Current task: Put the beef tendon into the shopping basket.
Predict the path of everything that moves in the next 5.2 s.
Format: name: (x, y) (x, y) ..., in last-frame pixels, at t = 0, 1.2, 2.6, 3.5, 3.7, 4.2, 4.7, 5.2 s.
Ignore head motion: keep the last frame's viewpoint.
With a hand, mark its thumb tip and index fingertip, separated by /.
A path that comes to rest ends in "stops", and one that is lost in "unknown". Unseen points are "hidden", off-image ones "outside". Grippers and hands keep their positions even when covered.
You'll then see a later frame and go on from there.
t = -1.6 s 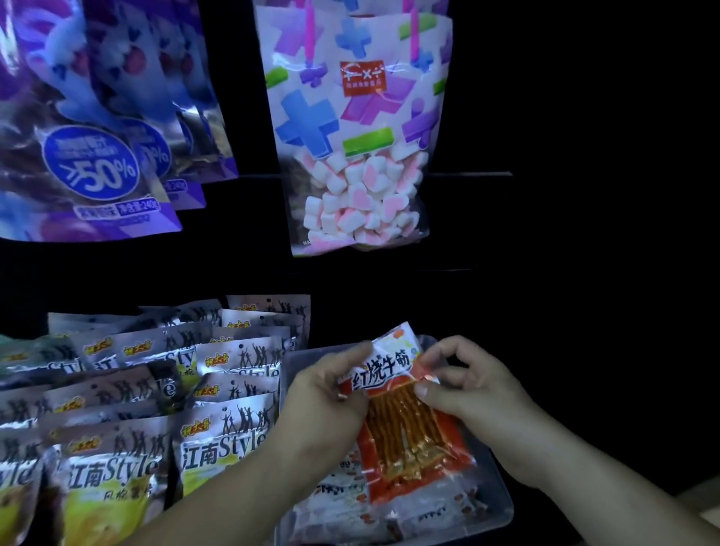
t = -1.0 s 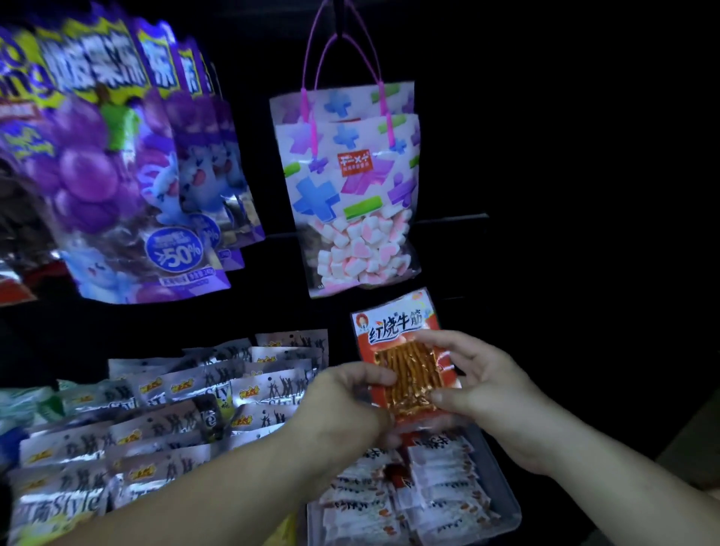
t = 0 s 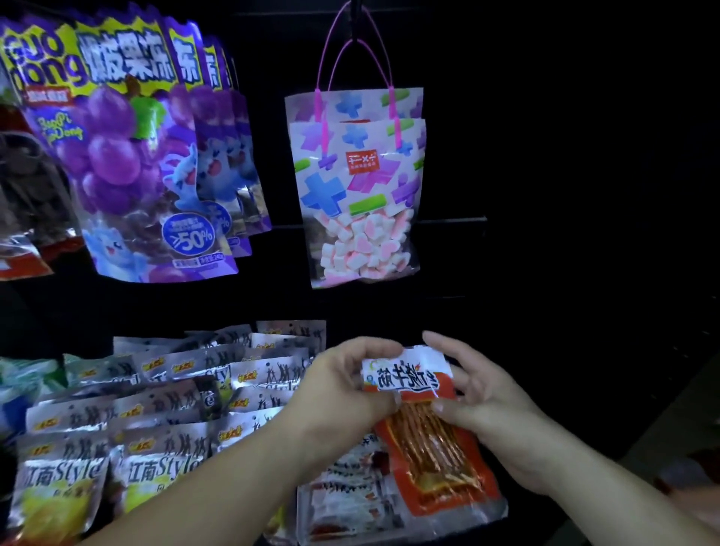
red beef tendon packet: (428, 433) (443, 402) (402, 409) hidden hidden hidden hidden hidden
red beef tendon packet: hidden (391, 387) (387, 353) (397, 406) (400, 380) (402, 375) (401, 408) (394, 389)
left hand: (396, 397)/(401, 359) (449, 467)/(465, 469) (370, 344)/(368, 346) (378, 381)/(368, 334) (381, 388)/(368, 334) (401, 404)/(395, 357) (393, 425)/(390, 355) (389, 426)/(376, 363)
right hand: (429, 404)/(423, 341) (443, 375)/(441, 355) (407, 387)/(403, 375) (400, 399)/(397, 338) (407, 386)/(413, 328) (426, 415)/(413, 348) (417, 398)/(411, 364) (413, 427)/(400, 370)

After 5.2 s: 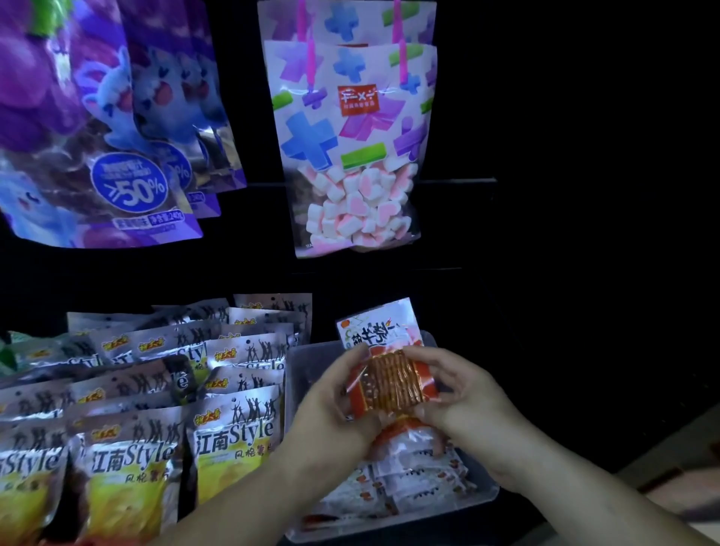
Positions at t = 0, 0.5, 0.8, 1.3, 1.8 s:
red beef tendon packet: (389, 369) (403, 367) (392, 374) (397, 384) (397, 384)
stack of red and white beef tendon packets: (347, 493) (347, 493) (347, 493) (307, 441) (302, 426)
left hand: (387, 414)/(373, 344) (391, 434)/(432, 425) (354, 393)/(369, 382) (317, 457)/(324, 423) (320, 426)/(313, 424)
right hand: (414, 414)/(399, 351) (401, 349)/(406, 323) (390, 343)/(379, 341) (347, 448)/(346, 411) (340, 461)/(341, 413)

